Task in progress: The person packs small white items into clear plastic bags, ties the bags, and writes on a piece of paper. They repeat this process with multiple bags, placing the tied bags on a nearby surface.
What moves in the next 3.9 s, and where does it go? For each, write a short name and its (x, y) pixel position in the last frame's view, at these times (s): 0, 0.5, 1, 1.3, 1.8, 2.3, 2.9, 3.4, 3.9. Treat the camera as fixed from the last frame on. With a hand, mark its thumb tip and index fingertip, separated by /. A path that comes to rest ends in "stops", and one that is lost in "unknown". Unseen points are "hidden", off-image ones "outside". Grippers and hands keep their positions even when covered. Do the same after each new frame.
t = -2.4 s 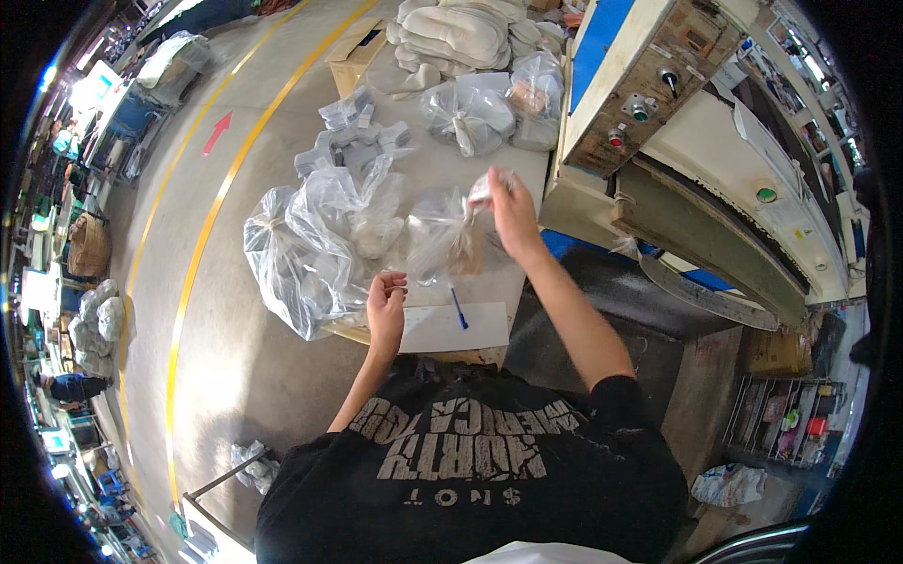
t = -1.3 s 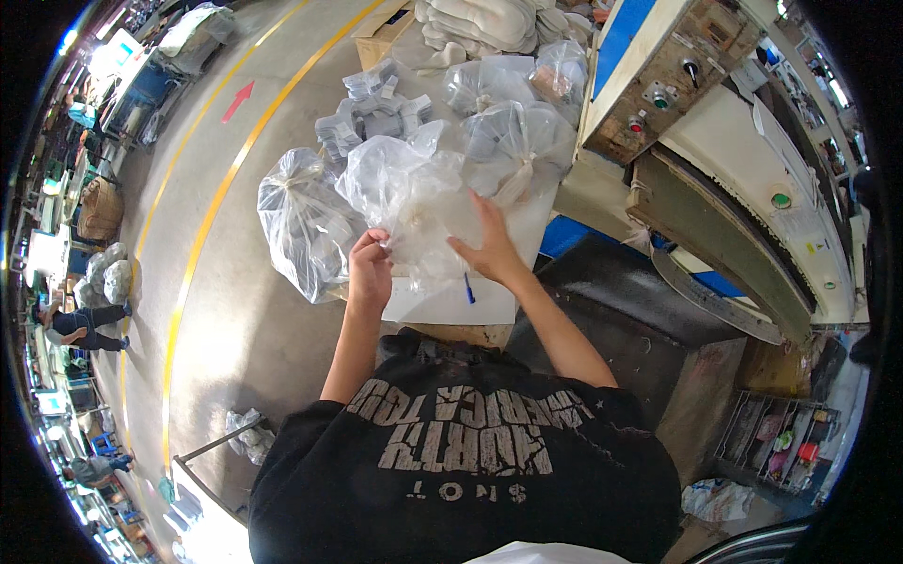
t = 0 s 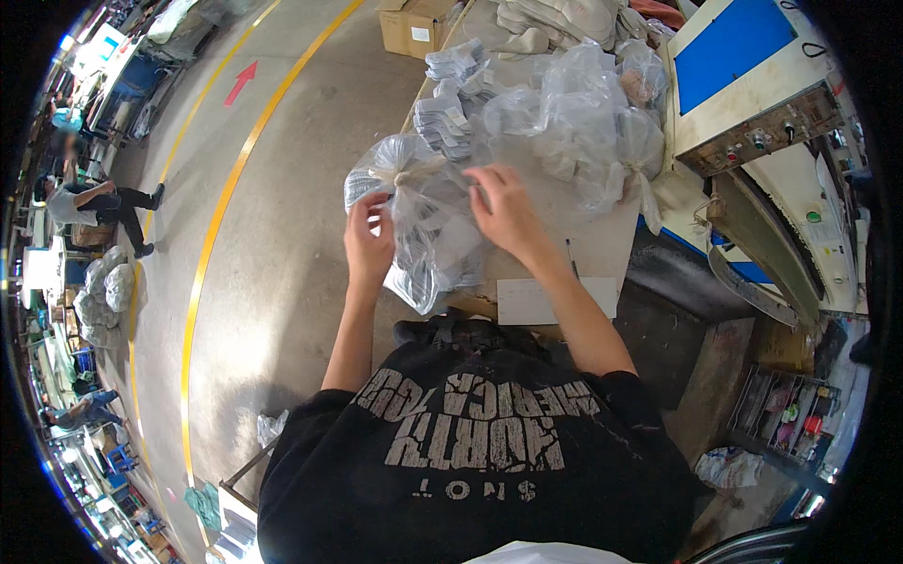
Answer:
left hand: (385, 212)/(383, 197) (401, 194)/(398, 182) (417, 228)/(414, 218) (413, 216)/(406, 208) (408, 207)/(403, 203) (405, 211)/(401, 206) (402, 207)/(395, 199) (402, 205)/(403, 194) (404, 202)/(405, 191)
right hand: (475, 190)/(469, 174) (415, 197)/(414, 182) (431, 237)/(433, 228) (429, 225)/(430, 216) (424, 213)/(433, 204) (421, 209)/(426, 202) (416, 205)/(421, 200) (418, 204)/(423, 196) (410, 199)/(418, 195)

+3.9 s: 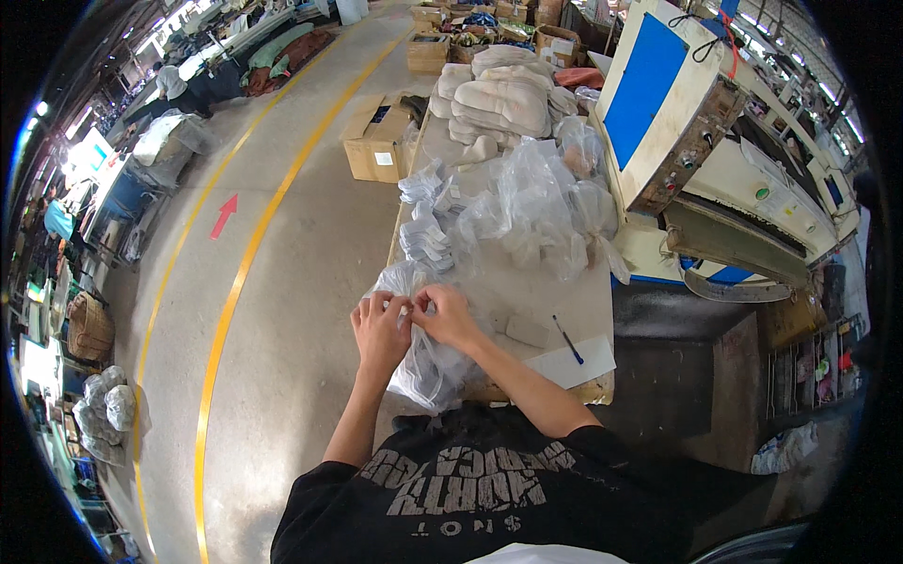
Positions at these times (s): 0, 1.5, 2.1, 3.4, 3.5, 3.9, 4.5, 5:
left hand: (407, 314)/(406, 304) (395, 322)/(399, 327) (369, 317)/(386, 311) (412, 334)/(416, 327) (412, 332)/(416, 325) (415, 331)/(417, 324) (407, 322)/(407, 317) (410, 322)/(409, 320)
right hand: (411, 311)/(417, 307) (416, 304)/(420, 299) (416, 307)/(421, 302) (445, 368)/(452, 373) (445, 368)/(451, 372) (444, 371)/(452, 373) (422, 320)/(423, 312) (419, 320)/(421, 313)

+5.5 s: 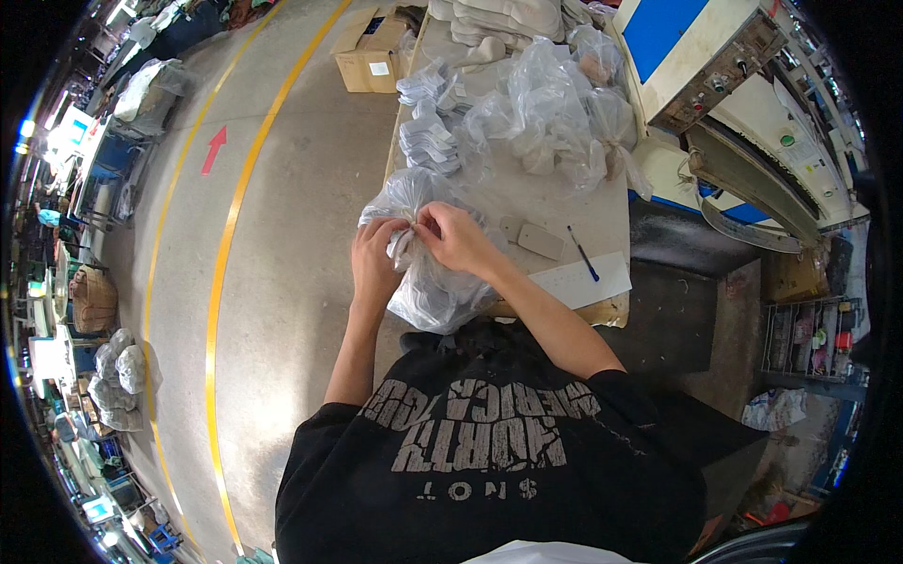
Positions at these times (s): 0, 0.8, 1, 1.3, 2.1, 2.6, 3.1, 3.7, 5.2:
left hand: (409, 239)/(403, 225) (405, 227)/(403, 221) (404, 227)/(401, 221) (408, 231)/(402, 224) (404, 227)/(404, 222) (401, 235)/(405, 227) (415, 276)/(417, 268) (397, 246)/(412, 243) (414, 253)/(421, 252)
right hand: (418, 229)/(422, 224) (426, 232)/(422, 224) (428, 237)/(426, 223) (428, 231)/(424, 219) (428, 241)/(428, 235) (450, 248)/(444, 257) (494, 269)/(480, 293) (463, 290)/(464, 295) (442, 264)/(433, 240)

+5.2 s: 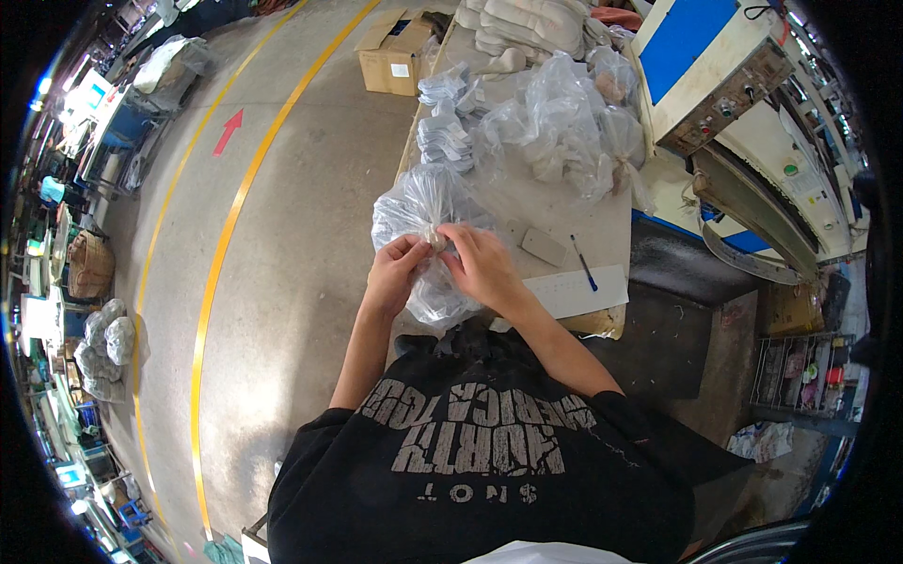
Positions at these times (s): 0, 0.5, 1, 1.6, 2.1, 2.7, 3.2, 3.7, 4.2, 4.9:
large clear bag of grey pieces: (433, 244) (432, 241) (434, 244) (459, 244) (463, 247) (447, 252) (445, 243) (438, 237) (436, 233) (431, 228)
left hand: (421, 241)/(428, 242) (431, 245)/(433, 232) (435, 252)/(434, 239) (441, 267)/(442, 244) (438, 261)/(440, 244) (407, 291)/(404, 281) (374, 237)/(343, 206) (405, 266)/(399, 243) (409, 261)/(393, 248) (429, 270)/(431, 274)
right hand: (449, 254)/(443, 229) (448, 243)/(452, 225) (456, 240)/(458, 238) (452, 262)/(456, 258) (451, 256)/(459, 245) (475, 290)/(469, 288) (498, 299)/(512, 230) (466, 305)/(461, 276) (464, 283)/(462, 262) (465, 279)/(468, 258)

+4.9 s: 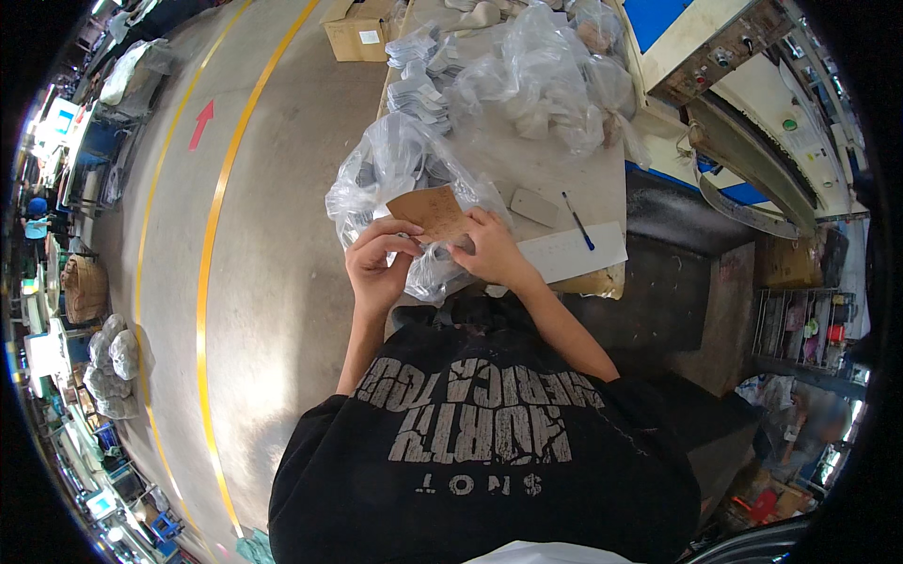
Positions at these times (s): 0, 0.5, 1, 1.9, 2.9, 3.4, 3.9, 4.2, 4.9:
brown cardboard note with handwriting: (429, 214) (433, 211) (451, 220) (474, 232) (481, 223) (528, 217) (575, 226) (606, 271) (589, 430)
left hand: (412, 246)/(413, 251) (418, 242)/(424, 245) (378, 234)/(394, 213) (427, 252)/(439, 261) (426, 232)/(426, 209) (668, 412)/(731, 454) (561, 192)/(582, 162) (590, 241)/(596, 255) (589, 429)/(596, 423)
right hand: (452, 249)/(455, 227) (451, 254)/(452, 237) (493, 223)/(472, 230) (519, 226)/(502, 243) (523, 220)/(507, 233) (563, 207)/(544, 228) (612, 240)/(589, 244) (630, 285)/(612, 273) (598, 490)/(597, 486)

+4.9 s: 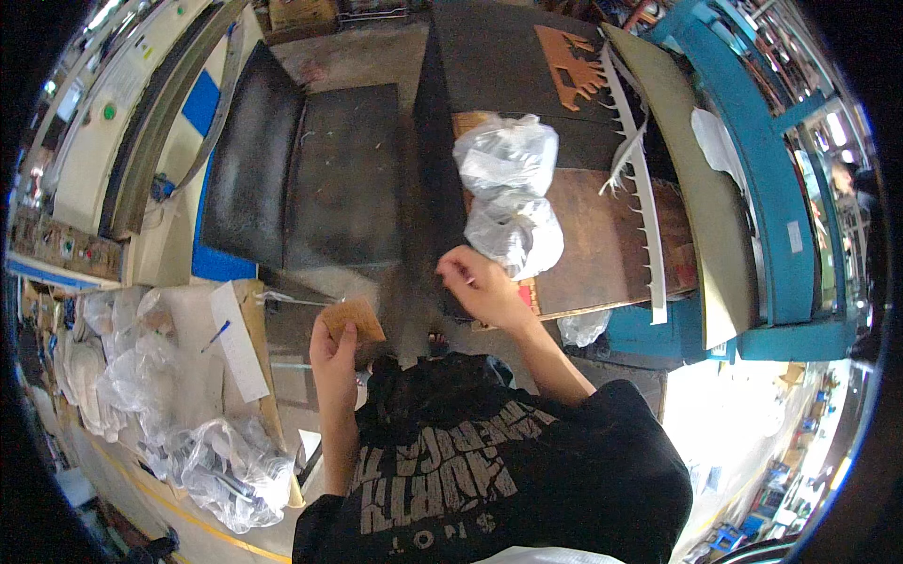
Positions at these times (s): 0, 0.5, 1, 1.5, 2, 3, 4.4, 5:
brown cardboard note with handwriting: (354, 320) (399, 360) (399, 365) (395, 364) (391, 371) (383, 386) hidden (267, 423)
small tied bag of grey and white pieces: (514, 234) (503, 234) (505, 237) (510, 246) (519, 247) (511, 271) (265, 340) (223, 370)
left hand: (348, 325)/(347, 312) (395, 341)/(396, 338) (394, 349)/(396, 343) (389, 355)/(394, 343) (390, 363)/(391, 351) (377, 376)/(378, 364) (267, 382)/(288, 363) (243, 408)/(251, 399)
right hand: (449, 268)/(447, 267) (513, 236)/(530, 218) (515, 248)/(531, 232) (520, 256)/(529, 237) (510, 216)/(516, 184) (518, 272)/(525, 264) (246, 288)/(249, 295) (205, 352)/(200, 355)

